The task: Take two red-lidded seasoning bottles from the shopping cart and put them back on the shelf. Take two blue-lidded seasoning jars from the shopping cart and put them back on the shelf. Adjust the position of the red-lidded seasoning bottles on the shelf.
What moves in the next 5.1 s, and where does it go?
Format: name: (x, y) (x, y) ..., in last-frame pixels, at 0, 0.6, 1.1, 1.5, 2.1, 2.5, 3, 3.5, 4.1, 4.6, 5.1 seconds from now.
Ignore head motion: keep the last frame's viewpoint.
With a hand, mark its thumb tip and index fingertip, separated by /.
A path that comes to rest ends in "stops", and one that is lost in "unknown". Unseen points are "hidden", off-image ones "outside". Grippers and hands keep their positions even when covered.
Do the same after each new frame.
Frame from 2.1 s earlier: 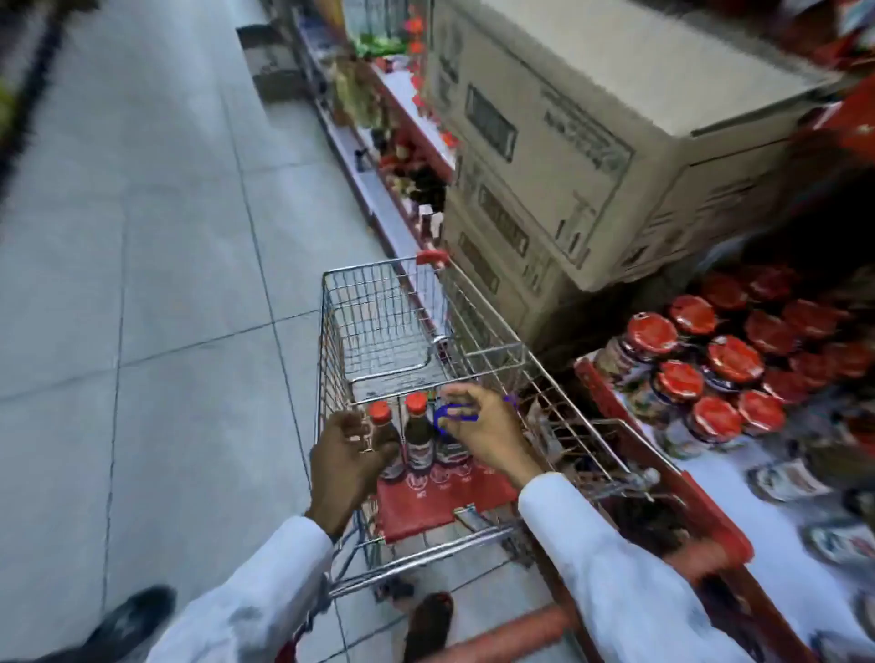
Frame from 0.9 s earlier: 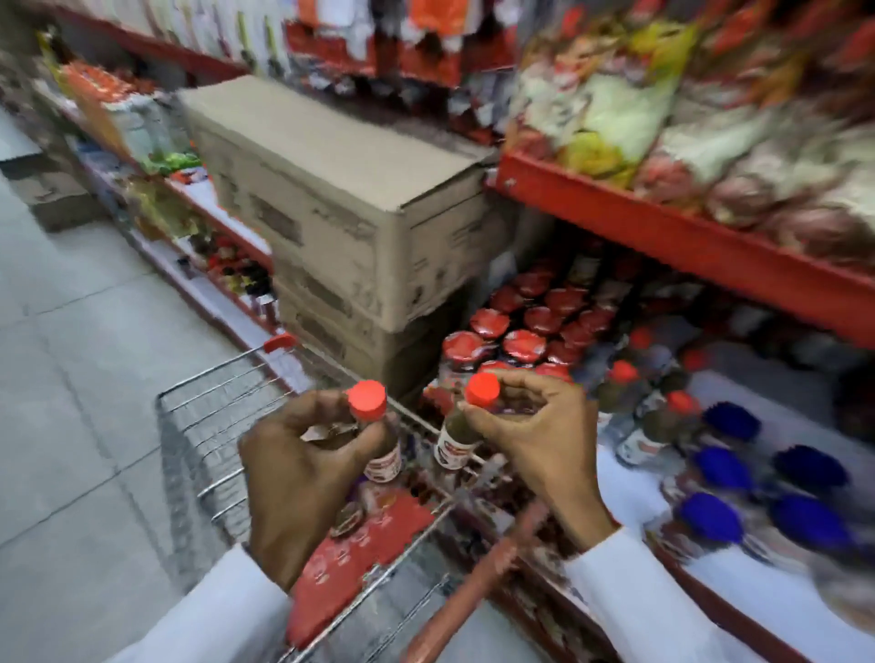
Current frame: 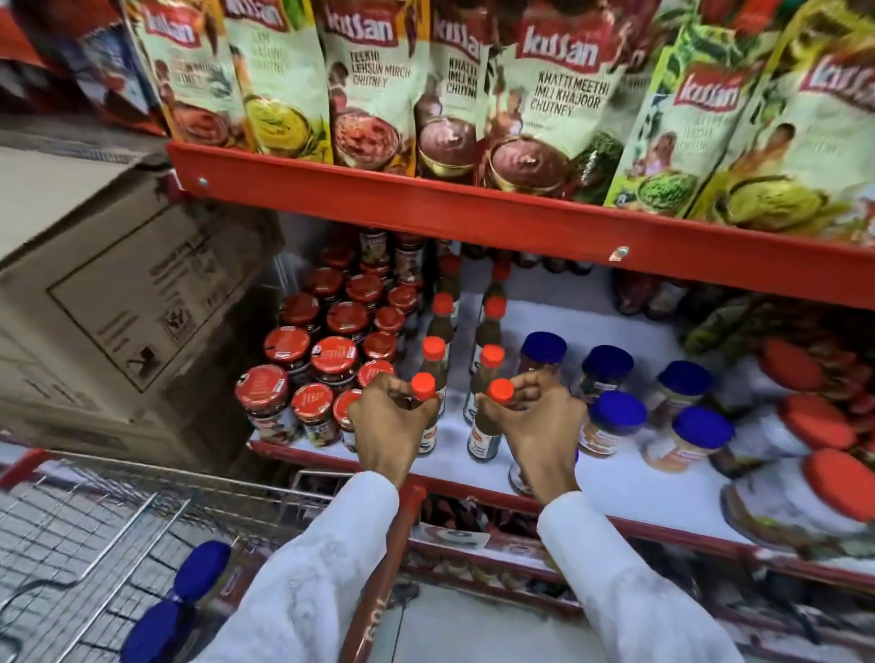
blue-lidded jar with dark contents: (161, 637) (161, 637) (161, 637) (168, 642) (155, 648) (106, 647) (498, 518) (672, 484) (634, 469) stops
blue-lidded jar with tan contents: (216, 577) (216, 577) (216, 577) (209, 583) (213, 586) (241, 535) (662, 498) (795, 501) (720, 486) (700, 488) (700, 488)
left hand: (439, 398)/(419, 399) (397, 434)/(371, 396) outside outside (190, 638)/(140, 654) (168, 653)/(93, 633) (535, 585)/(499, 497) (714, 501)/(651, 456) (651, 493)/(627, 455) (654, 485)/(624, 417) (462, 440)/(433, 396)
right hand: (478, 395)/(506, 389) (447, 432)/(479, 361) (233, 570)/(224, 500) (212, 608)/(199, 553) (218, 613)/(212, 560) (261, 567)/(233, 508) (659, 536)/(659, 460) (771, 517)/(784, 465) (705, 508)/(717, 464) (721, 488)/(750, 419) (566, 439)/(560, 381)

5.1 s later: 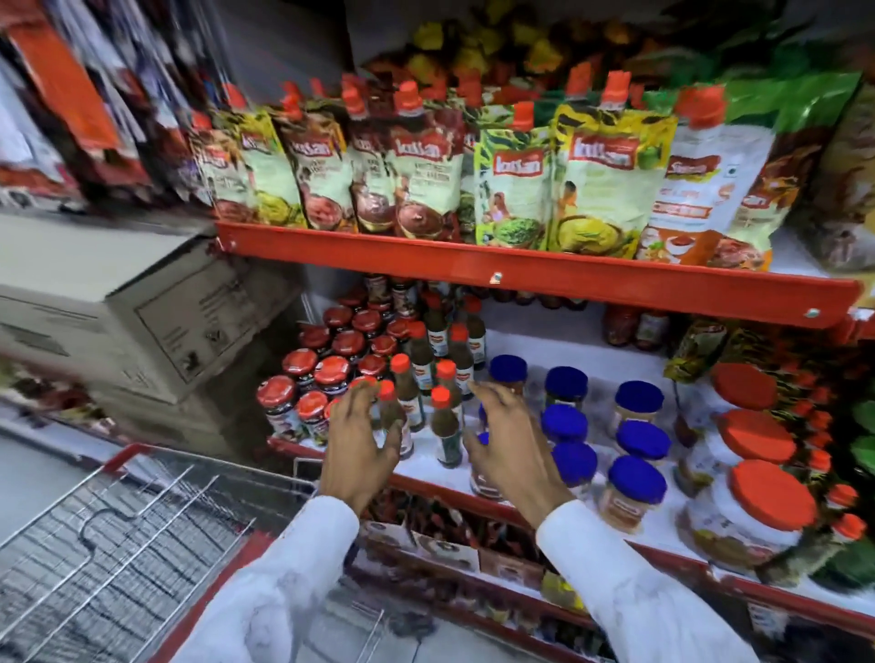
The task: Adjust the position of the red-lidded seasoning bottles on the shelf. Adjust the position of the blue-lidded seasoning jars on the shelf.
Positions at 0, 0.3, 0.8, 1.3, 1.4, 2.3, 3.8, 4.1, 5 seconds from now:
left hand: (395, 426)/(377, 392) (392, 405)/(380, 375) (383, 408)/(388, 384) (382, 413)/(392, 383) (382, 414)/(393, 382) (383, 417)/(392, 386) (548, 472)/(545, 450) (554, 488)/(564, 463) (531, 469)/(553, 438)
right hand: (468, 425)/(469, 380) (433, 399)/(437, 389) (435, 411)/(430, 396) (427, 418)/(428, 392) (426, 420)/(427, 393) (427, 423)/(426, 395) (596, 473)/(585, 455) (593, 473)/(577, 463) (626, 491)/(610, 470)

